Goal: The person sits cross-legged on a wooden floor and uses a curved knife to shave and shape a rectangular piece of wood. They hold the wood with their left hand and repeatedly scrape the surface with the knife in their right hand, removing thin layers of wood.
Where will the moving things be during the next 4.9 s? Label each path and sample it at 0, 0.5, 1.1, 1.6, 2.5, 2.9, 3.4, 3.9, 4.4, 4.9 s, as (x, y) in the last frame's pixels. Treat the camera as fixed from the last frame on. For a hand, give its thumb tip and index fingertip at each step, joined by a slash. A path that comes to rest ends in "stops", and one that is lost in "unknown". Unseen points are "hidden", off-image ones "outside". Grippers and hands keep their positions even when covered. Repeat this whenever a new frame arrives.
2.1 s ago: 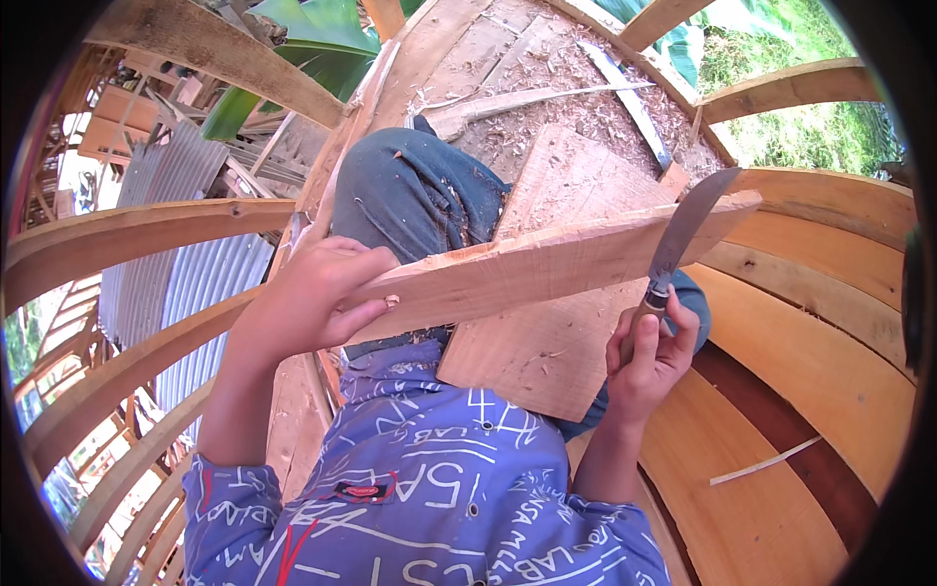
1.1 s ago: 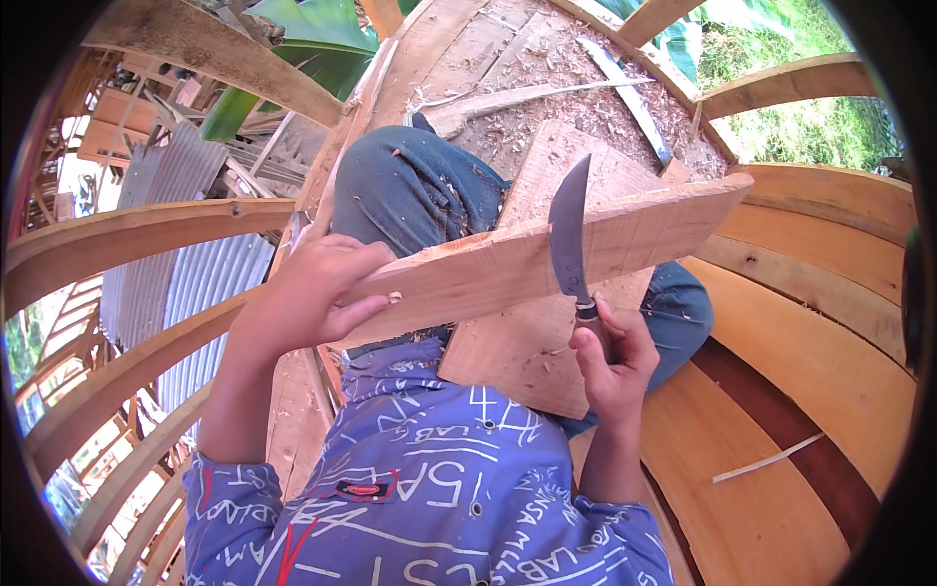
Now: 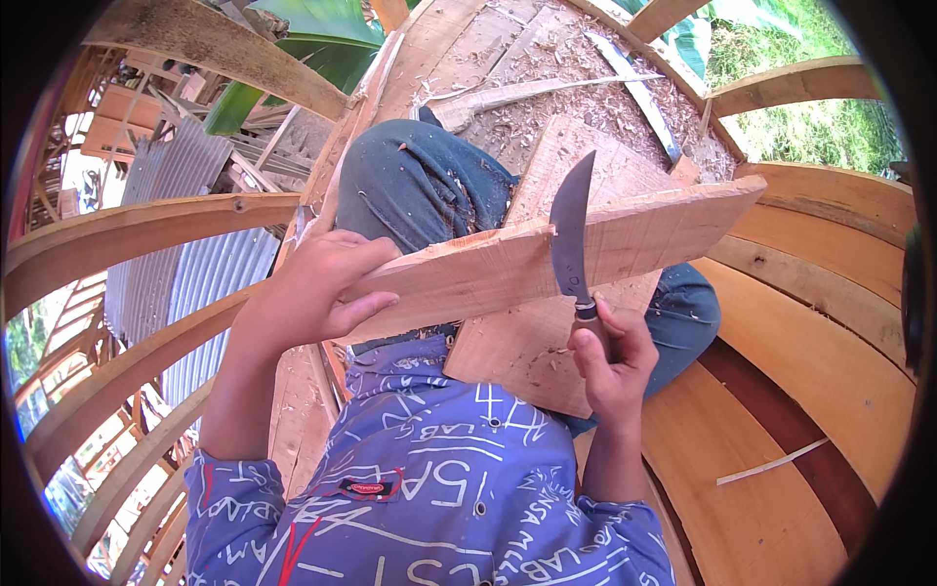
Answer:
long wooden plank: (536, 261) (538, 258) (536, 256) (541, 256) (549, 255) (562, 225) (559, 251) (556, 234) (546, 217) (542, 191)
short curved knife: (570, 258) (605, 257) (571, 264) (651, 244) (699, 258) (703, 281) (623, 291) (605, 295) (762, 293) (569, 252)
left hand: (392, 304)/(386, 266) (396, 301)/(388, 263) (396, 301)/(388, 260) (396, 301)/(387, 263) (389, 309)/(381, 279) (339, 313)/(347, 292) (369, 344)/(376, 282) (369, 334)/(372, 273) (352, 325)/(366, 268) (350, 313)/(366, 264)
right hand: (578, 335)/(592, 305) (591, 334)/(603, 305) (592, 335)/(603, 306) (623, 318)/(640, 291) (669, 316)/(682, 282) (659, 309)/(678, 281) (612, 307)/(624, 324) (604, 301)/(627, 323) (734, 287)/(706, 312) (568, 279)/(599, 297)

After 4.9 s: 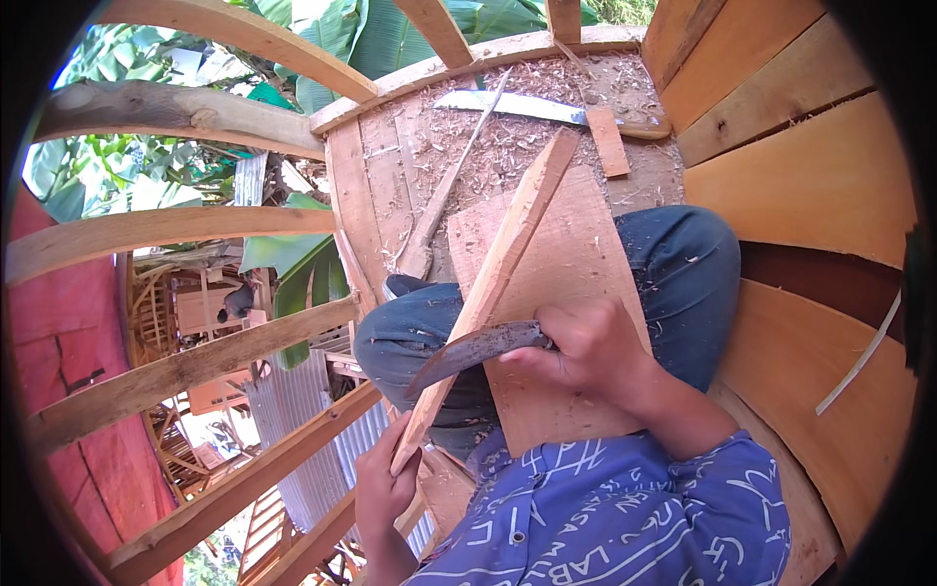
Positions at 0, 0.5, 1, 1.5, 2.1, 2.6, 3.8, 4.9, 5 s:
long wooden plank: (493, 277) (487, 280) (482, 278) (500, 286) (503, 295) (493, 297) (505, 308) stops
short curved knife: (498, 340) (498, 334) (705, 166) (512, 362) (598, 284) (603, 214) (556, 350) (575, 328) (602, 295)
left hand: (418, 452)/(409, 418) (417, 451)/(408, 414) (420, 453)/(410, 417) (441, 455)/(420, 411) (453, 458)/(426, 412) (446, 453)/(422, 410) (469, 455)/(433, 405) stops
right hand: (505, 362)/(558, 344) (510, 350)/(564, 335) (683, 195)/(696, 229) (519, 374)/(567, 363) (580, 310)/(630, 313) (600, 253)/(636, 276) (553, 368)/(608, 362) (573, 352)/(626, 351) (610, 296)/(658, 309)

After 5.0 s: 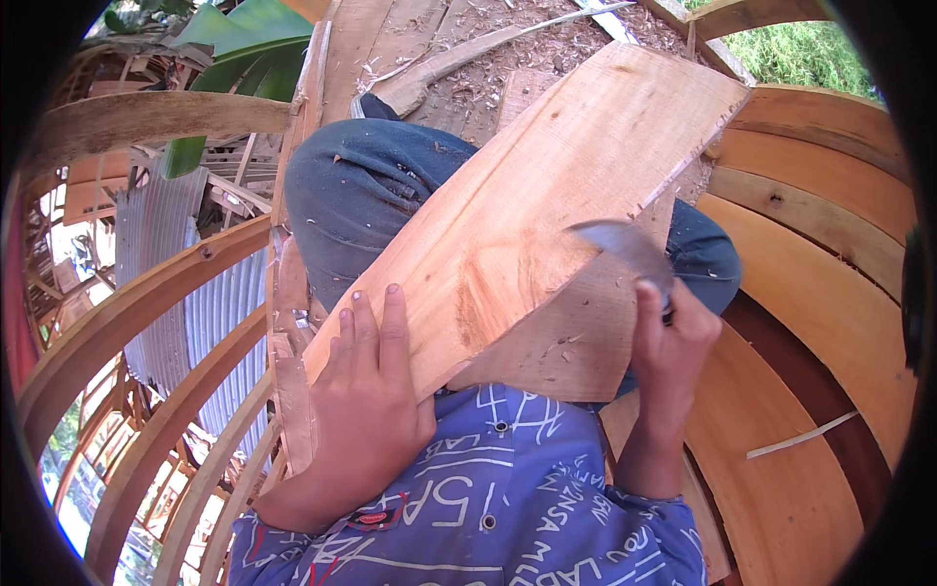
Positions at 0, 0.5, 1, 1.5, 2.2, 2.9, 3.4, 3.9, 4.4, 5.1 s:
long wooden plank: (531, 214) (537, 218) (532, 235) (550, 240) (576, 252) (586, 255) (598, 254) stops
short curved knife: (641, 256) (649, 268) (656, 247) (685, 274) (560, 303) (558, 306) (560, 325) (685, 286) (729, 252) (655, 295)
left hand: (409, 376)/(387, 291) (412, 382)/(389, 290) (440, 388)/(401, 295) (402, 356)/(383, 313) (450, 386)/(426, 373) (482, 413)/(458, 413) (481, 416)/(460, 418) (477, 415)/(458, 413) (484, 422)/(465, 423) (480, 417)/(462, 411)
right hand: (660, 265)/(682, 302) (645, 286)/(644, 295) (588, 271)/(593, 273) (612, 287)/(625, 296) (559, 330)/(586, 336) (561, 330)/(594, 334) (561, 347)/(603, 350) (663, 306)/(663, 327) (711, 270)/(695, 296) (641, 317)/(654, 324)

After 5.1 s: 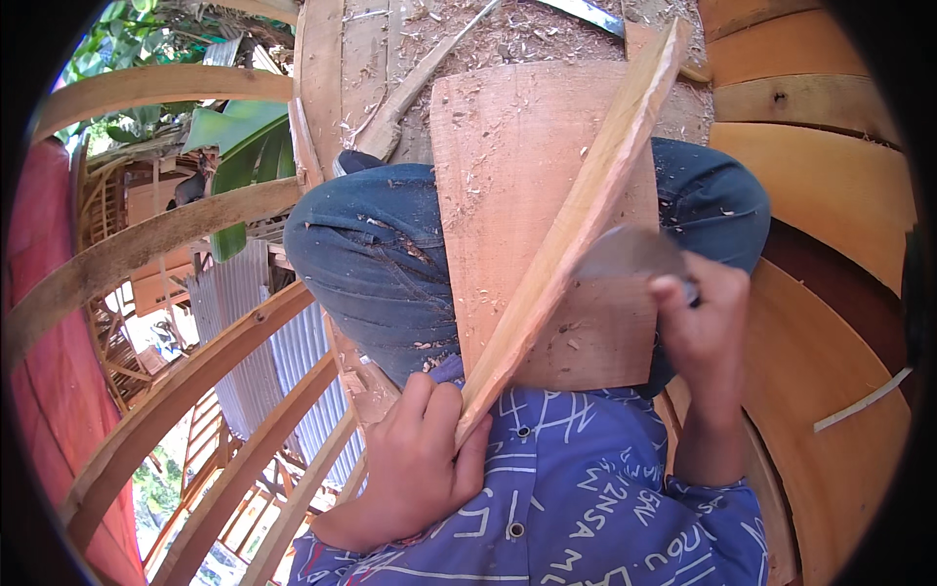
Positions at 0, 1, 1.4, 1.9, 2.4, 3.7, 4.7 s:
long wooden plank: (571, 234) (553, 223) (574, 217) (550, 212) (568, 213) (557, 215) (566, 245)
short curved knife: (647, 255) (596, 208) (710, 64) (614, 185) (724, 55) (682, 140) (618, 362)
left hand: (481, 420)/(457, 416) (471, 421)/(450, 420) (467, 423)/(447, 418) (465, 418)/(446, 413) (471, 417)/(450, 417) (526, 422)/(451, 313) (467, 337)/(467, 345)
right hand: (626, 286)/(664, 287) (581, 238)/(647, 239) (708, 94)/(713, 163) (603, 209)/(655, 225) (710, 76)/(714, 143) (632, 155)/(628, 161) (599, 380)/(648, 374)

